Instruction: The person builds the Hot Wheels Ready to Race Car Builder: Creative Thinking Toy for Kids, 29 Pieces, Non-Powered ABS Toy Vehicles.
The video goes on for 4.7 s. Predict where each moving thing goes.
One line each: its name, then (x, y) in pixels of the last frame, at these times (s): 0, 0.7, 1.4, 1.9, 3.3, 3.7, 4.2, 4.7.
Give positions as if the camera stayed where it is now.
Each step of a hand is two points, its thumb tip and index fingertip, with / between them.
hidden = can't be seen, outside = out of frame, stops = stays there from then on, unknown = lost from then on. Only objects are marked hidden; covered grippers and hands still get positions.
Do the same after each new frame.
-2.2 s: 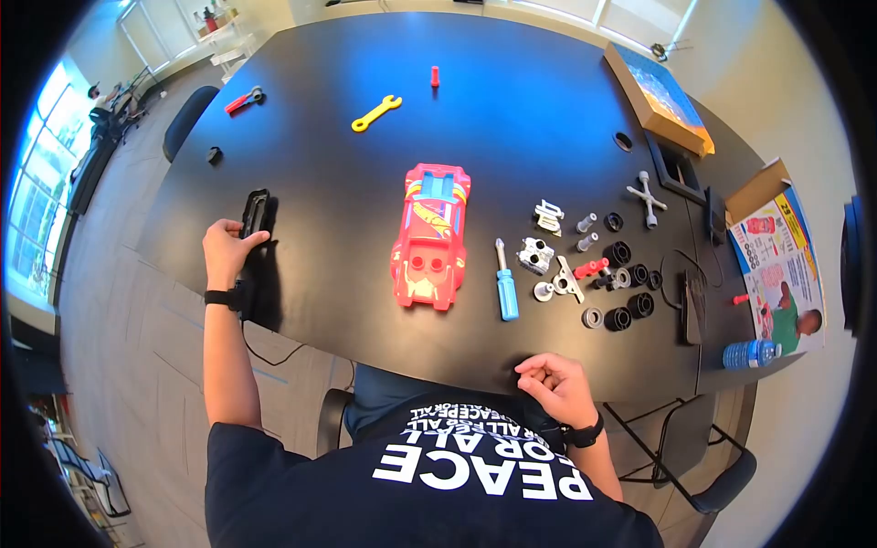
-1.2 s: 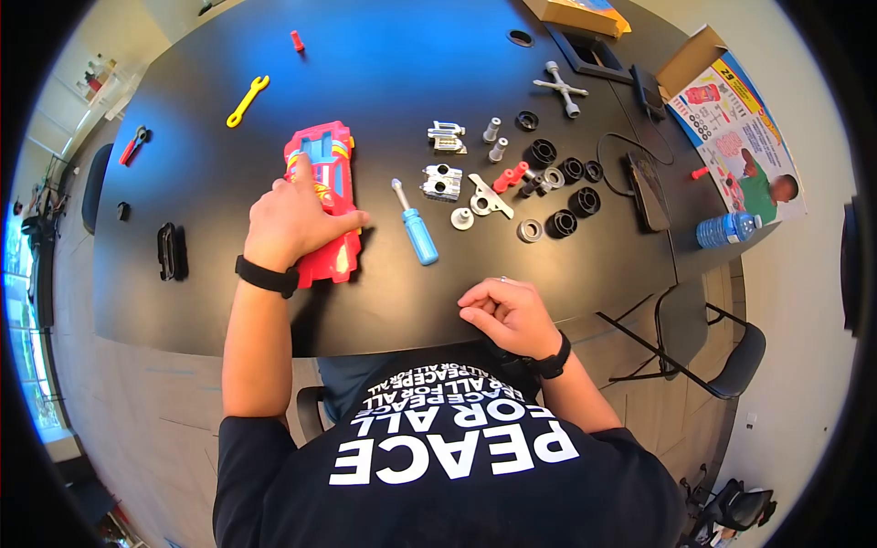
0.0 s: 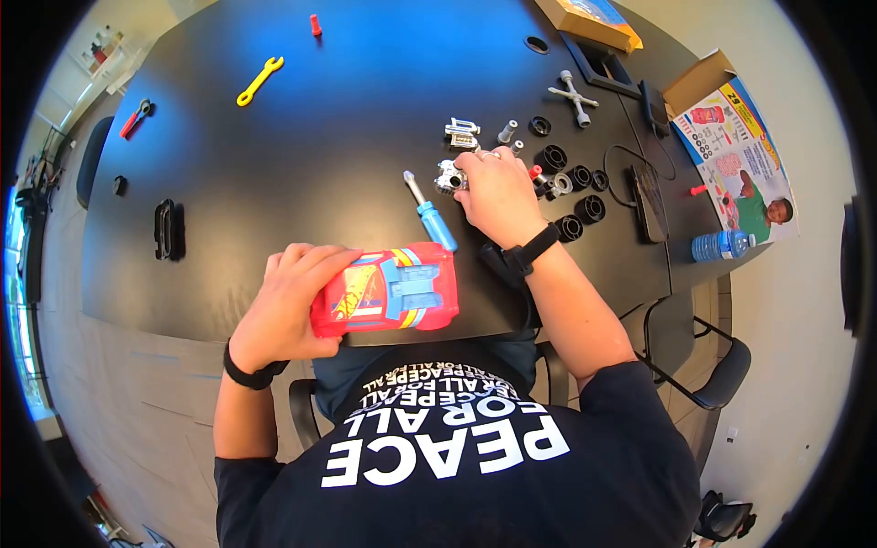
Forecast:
red toy car body: (384, 289) (361, 283) (409, 291) (418, 286) (414, 281) (439, 281) (406, 267) (410, 284)
chrome engine piece with two holes: (451, 175) (328, 288) (368, 295) (377, 291) (380, 283) (393, 283) (387, 279) (385, 279)
blue-handled toy screwdriver: (430, 215) (430, 215) (430, 215) (430, 215) (517, 250) (547, 174) (509, 277) (501, 251)
red toy screw: (516, 183) (516, 183) (516, 183) (516, 183) (369, 273) stops
red toy screw: (536, 173) (536, 173) (536, 173) (536, 173) (536, 173) (529, 177) (401, 309) (388, 307)
left hand: (330, 331)/(355, 252) (334, 309)/(324, 255) (382, 340)/(362, 268) (391, 334)/(372, 262) (355, 279)/(352, 254) (386, 274)/(387, 252) (394, 337)/(378, 281) (384, 305)/(379, 282)
right hand: (462, 188)/(463, 167) (386, 309)/(374, 253) (471, 264)/(478, 240) (456, 227)/(448, 203) (470, 237)/(472, 217) (533, 177)/(536, 157) (447, 289)/(442, 268) (476, 274)/(468, 236)

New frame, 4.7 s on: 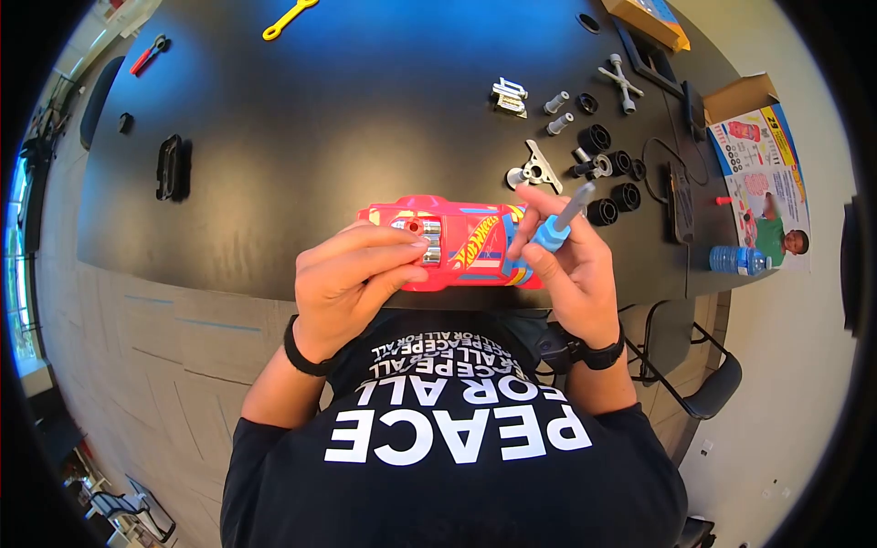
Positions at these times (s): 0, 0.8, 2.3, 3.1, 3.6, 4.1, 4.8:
red toy car body: (452, 247) (444, 263) (434, 272) (441, 270) (439, 271) (436, 261) (384, 274)
chrome engine piece with two holes: (425, 238) (411, 270) stops
blue-handled toy screwdriver: (559, 226) (432, 215) (399, 228) (416, 221) (408, 230) (444, 243) (406, 266)
red toy screw: (435, 271) (412, 262) stops
left hand: (420, 267)/(417, 241) (420, 225)/(418, 202) (418, 260)/(426, 192) (443, 260)/(437, 213) (439, 258)/(437, 202) (448, 267)/(430, 189) (413, 285)/(413, 236)
right hand: (523, 245)/(518, 204) (456, 222)/(424, 188) (374, 256)/(427, 190) (430, 241)/(443, 192) (415, 226)/(416, 185) (460, 262)/(447, 215) (407, 292)/(415, 219)

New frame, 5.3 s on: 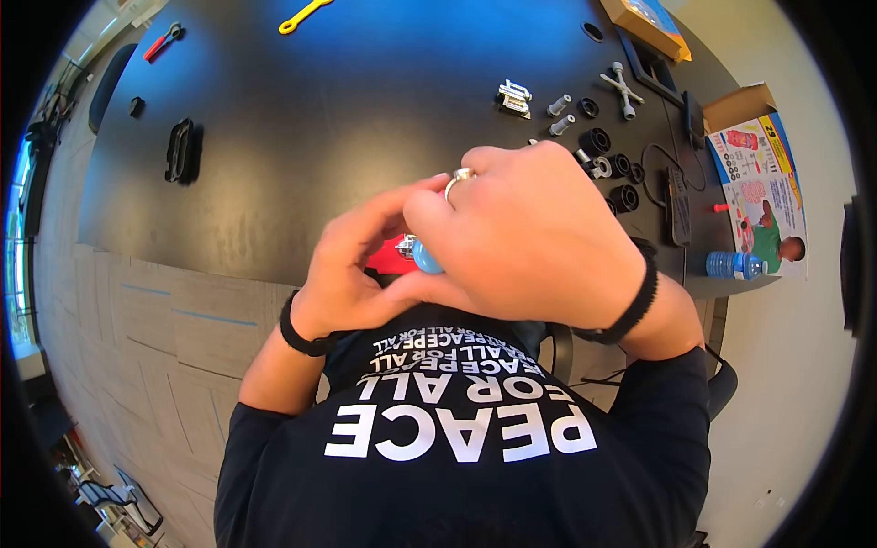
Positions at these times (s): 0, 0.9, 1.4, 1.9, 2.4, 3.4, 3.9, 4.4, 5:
red toy car body: (391, 256) (375, 212) (394, 210) (461, 232) (444, 221) (451, 220) (449, 226) (433, 208) (429, 194)
chrome engine piece with two holes: (407, 247) (407, 247) (407, 247) (407, 247) (407, 247) (407, 247) (400, 216) (372, 226) (371, 229)
blue-handled toy screwdriver: (425, 256) (398, 243) (419, 261) (415, 254) (350, 254) (529, 300) (645, 208) (616, 249) (511, 269)
red toy screw: (418, 207) (418, 207) (418, 207) (418, 207) (418, 207) (418, 207) (391, 211) (368, 216) hidden
red toy screw: (421, 236) (421, 236) (421, 236) (421, 236) (421, 236) (421, 236) (393, 229) (369, 222) hidden
black toy wheel: hidden hidden hidden (608, 210) (608, 210) (608, 210) (608, 210) (565, 225) (413, 251)
left hand: (434, 267)/(435, 174) (443, 258)/(450, 177) (454, 252)/(465, 201) (440, 252)/(452, 214) (400, 244)/(409, 203) (493, 308)/(532, 282) (378, 284)/(421, 196) (397, 283)/(378, 179) (404, 259)/(386, 185)
right hand: (437, 263)/(438, 211) (429, 259)/(392, 249) (452, 250)/(424, 232) (481, 270)/(469, 202) (547, 165)/(549, 133) (501, 297)/(515, 243) (634, 197)/(649, 183) (561, 253)/(586, 201) (452, 280)/(462, 231)

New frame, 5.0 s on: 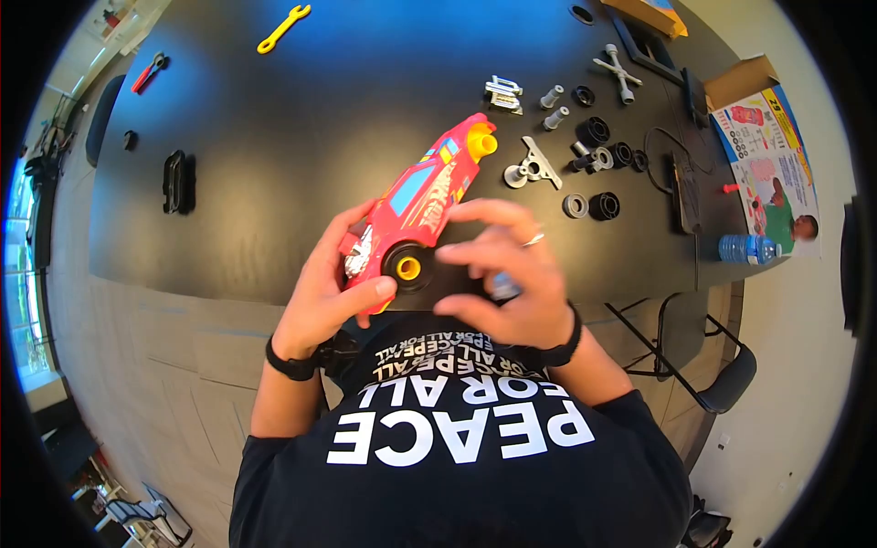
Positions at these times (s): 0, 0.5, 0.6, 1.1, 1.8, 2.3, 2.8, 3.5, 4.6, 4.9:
chrome engine piece with two holes: (359, 252) (341, 250) stops
blue-handled toy screwdriver: (503, 285) (617, 203) (629, 207) (549, 190) (593, 204) (587, 169) (538, 161) (538, 180) (649, 154) (650, 158)
black toy wheel: (408, 266) (374, 269) (377, 272) (383, 283) (373, 276) (379, 278) stops
black toy wheel: (604, 207) (605, 205) (609, 190) (501, 165) (493, 157) stops
gray wheel rim: (575, 205) (575, 205) (575, 205) (575, 207) (574, 208) (529, 168) (488, 167) stops
left hand: (394, 280)/(374, 202) (363, 274)/(369, 198) (362, 276)/(370, 199) (372, 290)/(372, 202) (364, 278)/(373, 200) (365, 283)/(373, 200) stops
right hand: (443, 299)/(447, 250) (600, 218)/(607, 187) (596, 207)/(602, 171) (491, 193)/(499, 139) (564, 218)/(577, 191) (536, 161)/(536, 142) (493, 164)/(510, 148) (474, 194)/(488, 143) (629, 170)/(636, 131) (634, 173)/(639, 139)

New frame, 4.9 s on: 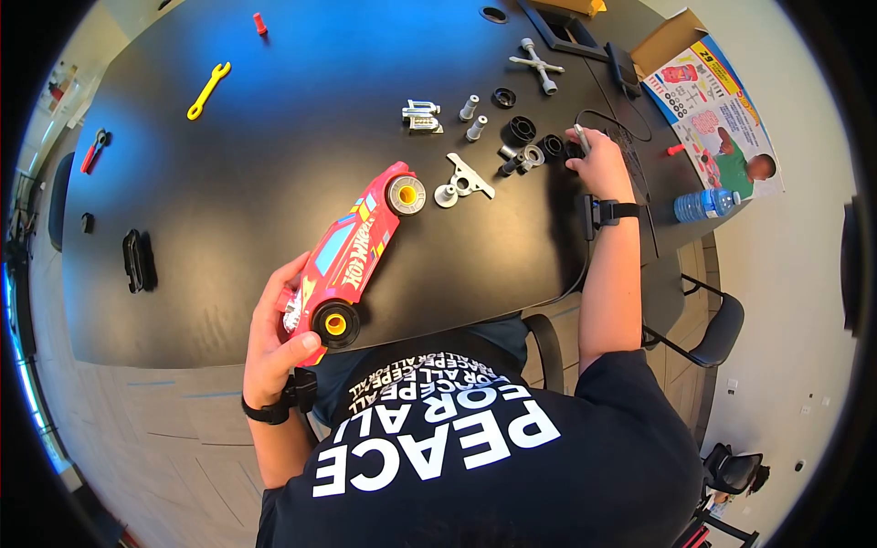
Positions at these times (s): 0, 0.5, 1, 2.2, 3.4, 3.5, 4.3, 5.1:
red toy car body: (347, 256) (341, 258) (334, 250) (341, 245) (339, 243) (337, 245) (340, 239) (318, 231)
chrome engine piece with two holes: (292, 311) (290, 307) (289, 305) (308, 304) (301, 306) (301, 308) (315, 302) (304, 286)
blue-handled toy screwdriver: (584, 142) (541, 211) (375, 320) (405, 300) (564, 159) (544, 158) (400, 274) (422, 285)
black toy wheel: (336, 323) (335, 314) (335, 315) (355, 312) (346, 309) (346, 309) (365, 300) (353, 282)
black toy wheel: (404, 195) (396, 186) (390, 183) (385, 171) (383, 171) (380, 170) (382, 166) (357, 163)
gray wheel rim: (407, 195) (399, 185) (392, 182) (388, 170) (385, 171) (382, 170) (385, 166) (360, 162)
black wheel rim: (573, 152) (481, 200) (315, 323) (342, 315) (345, 311) (345, 312) (363, 304) (349, 284)
black toy screw: (510, 166) (510, 166) (510, 166) (510, 166) (510, 166) (512, 164) hidden (350, 285)
left hand: (319, 334)/(310, 252) (317, 325)/(307, 253) (311, 323)/(300, 251) (353, 336)/(318, 256) (353, 334)/(307, 247) (352, 333)/(306, 247) (375, 325)/(295, 246) (355, 302)/(268, 234)
right hand: (570, 161)/(569, 126) (491, 219)/(482, 160) (346, 331)/(305, 308) (364, 340)/(335, 292) (534, 164)/(542, 143) (514, 170)/(521, 145) (350, 296)/(381, 271) (432, 295)/(428, 268)

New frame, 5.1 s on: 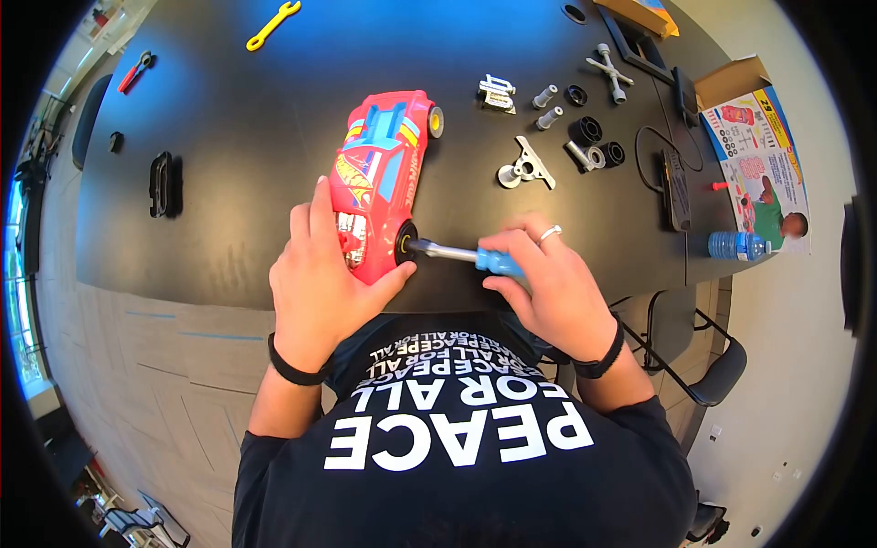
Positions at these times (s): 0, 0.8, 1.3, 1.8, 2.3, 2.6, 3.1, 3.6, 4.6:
red toy car body: (380, 182) (379, 184) (382, 183) (382, 185) (382, 184) (386, 186) (391, 189) (391, 219) (395, 218)
chrome engine piece with two holes: (352, 237) (358, 238) (362, 238) (362, 239) (361, 239) (358, 240) (356, 242) (340, 267) (350, 273)
blue-handled toy screwdriver: (482, 259) (468, 258) (466, 258) (466, 257) (463, 264) (463, 263) (462, 271) (603, 163) (528, 184)
black toy wheel: (406, 242) (406, 245) (407, 244) (408, 245) (407, 245) (406, 250) (406, 256) (393, 289) (406, 290)
black toy wheel: (436, 122) (433, 132) (434, 133) (436, 134) (436, 134) (441, 139) (449, 144) (463, 171) (463, 171)
gray wheel rim: (438, 122) (435, 132) (437, 133) (437, 133) (437, 134) (443, 139) (450, 144) (466, 171) (466, 171)
black wheel rim: (408, 242) hidden hidden hidden hidden hidden hidden (395, 290) (409, 292)
black toy screw: (411, 244) (412, 245) (412, 245) (412, 245) (411, 245) (410, 251) (408, 257) (400, 295) (412, 295)
gray toy screw: (575, 152) (575, 152) (575, 152) (575, 152) (575, 152) (575, 152) (575, 152) (578, 154) (472, 173)
left hand: (402, 263)/(324, 176) (396, 265)/(322, 179) (393, 268)/(326, 178) (392, 266)/(327, 179) (393, 268)/(327, 179) (396, 272)/(329, 177) (391, 275)/(334, 177) (382, 310)/(336, 196) (396, 311)/(342, 205)
right hand: (489, 272)/(493, 243) (473, 263)/(481, 215) (463, 267)/(471, 230) (467, 259)/(472, 221) (459, 261)/(466, 225) (454, 264)/(460, 248) (450, 285)/(459, 258) (591, 168)/(594, 146) (512, 192)/(520, 171)

